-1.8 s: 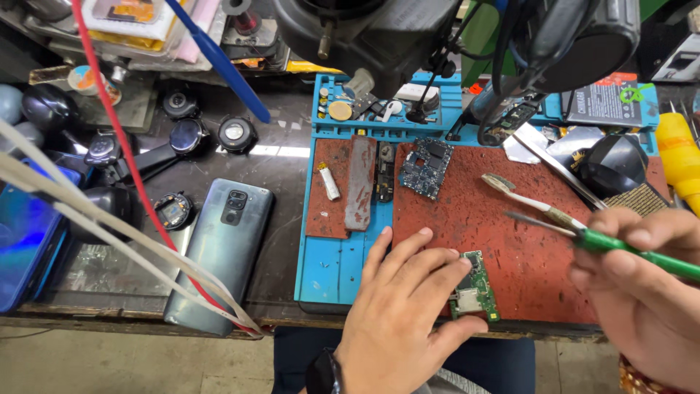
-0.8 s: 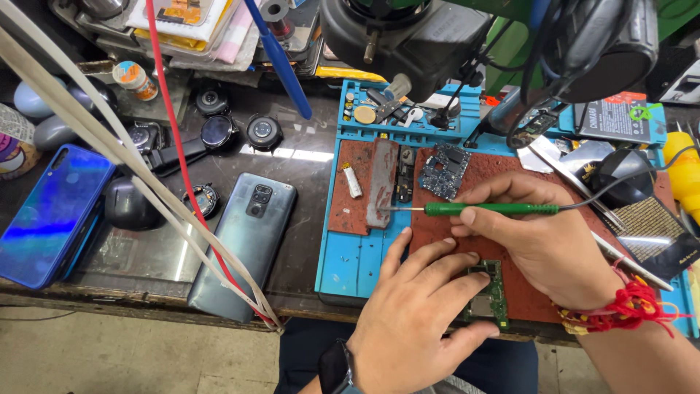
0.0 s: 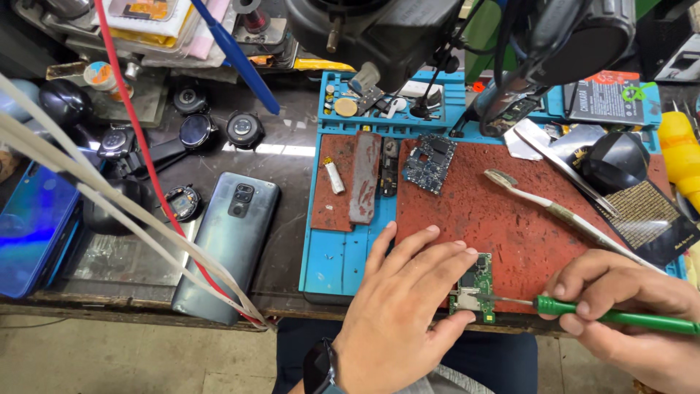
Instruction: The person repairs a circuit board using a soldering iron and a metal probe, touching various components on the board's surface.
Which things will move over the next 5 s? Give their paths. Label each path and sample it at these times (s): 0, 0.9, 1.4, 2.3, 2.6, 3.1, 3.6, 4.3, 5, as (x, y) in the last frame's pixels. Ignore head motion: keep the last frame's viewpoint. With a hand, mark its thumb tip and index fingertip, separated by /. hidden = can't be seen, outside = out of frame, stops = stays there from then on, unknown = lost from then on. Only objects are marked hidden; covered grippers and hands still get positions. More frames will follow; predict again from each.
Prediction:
green-handled soldering iron: (599, 313) (595, 308) (599, 310) (602, 312) (610, 312) (634, 305) (620, 300) (609, 301) (605, 285)
left hand: (468, 320)/(471, 254) (466, 322)/(469, 253) (466, 322)/(468, 250) (467, 322)/(468, 250) (467, 321)/(467, 250) (469, 329)/(466, 237) (444, 316)/(466, 233) (482, 335)/(469, 234) (483, 322)/(461, 229)
right hand: (570, 321)/(589, 316) (567, 316)/(580, 313) (568, 315)/(586, 315) (573, 315)/(591, 315) (577, 316)/(595, 314) (621, 319)/(633, 304) (597, 303)/(610, 293) (576, 304)/(592, 292) (587, 291)/(624, 261)

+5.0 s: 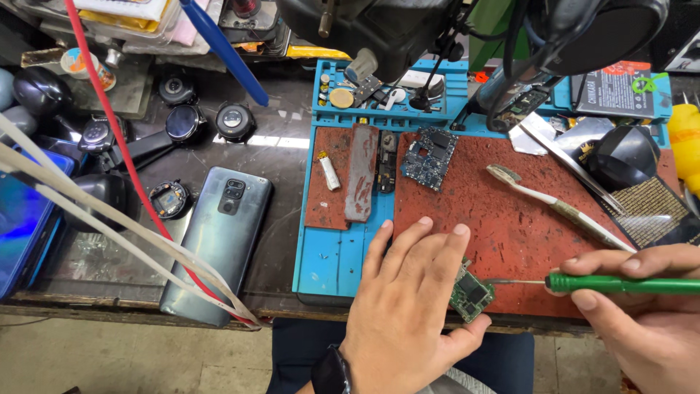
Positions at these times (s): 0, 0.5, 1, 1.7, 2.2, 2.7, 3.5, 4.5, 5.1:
green-handled soldering iron: (608, 283) (593, 286) (591, 284) (591, 283) (545, 222) (463, 188) (541, 213) (593, 262) (593, 262)
right hand: (588, 289)/(628, 259) (577, 288)/(611, 265) (576, 285)/(609, 263) (579, 285)/(614, 262) (532, 226)/(551, 212) (453, 194)/(462, 181) (526, 227)/(537, 201) (581, 270)/(610, 242) (584, 268)/(613, 242)

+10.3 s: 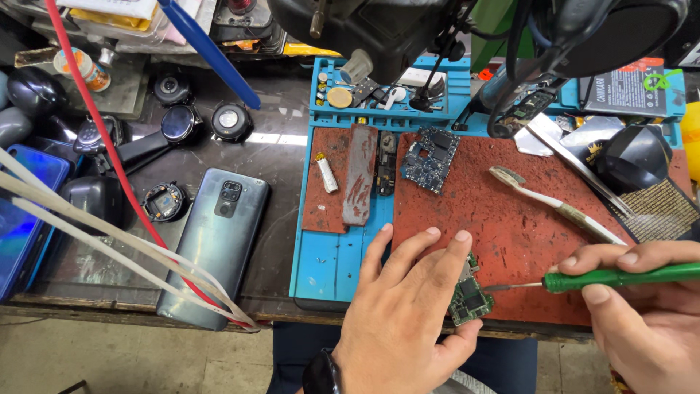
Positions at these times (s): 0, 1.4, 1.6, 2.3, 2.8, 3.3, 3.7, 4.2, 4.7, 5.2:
green-handled soldering iron: (607, 278) (609, 283) (609, 283) (611, 285) (612, 287) (611, 285) (610, 283) (610, 281) (612, 286) (644, 265)
right hand: (600, 283)/(634, 256) (600, 288)/(632, 259) (599, 288)/(631, 262) (602, 290)/(633, 268) (604, 291)/(635, 268) (604, 290)/(633, 265) (602, 290)/(632, 266) (600, 289)/(632, 264) (601, 294)/(631, 270) (642, 276)/(666, 263)

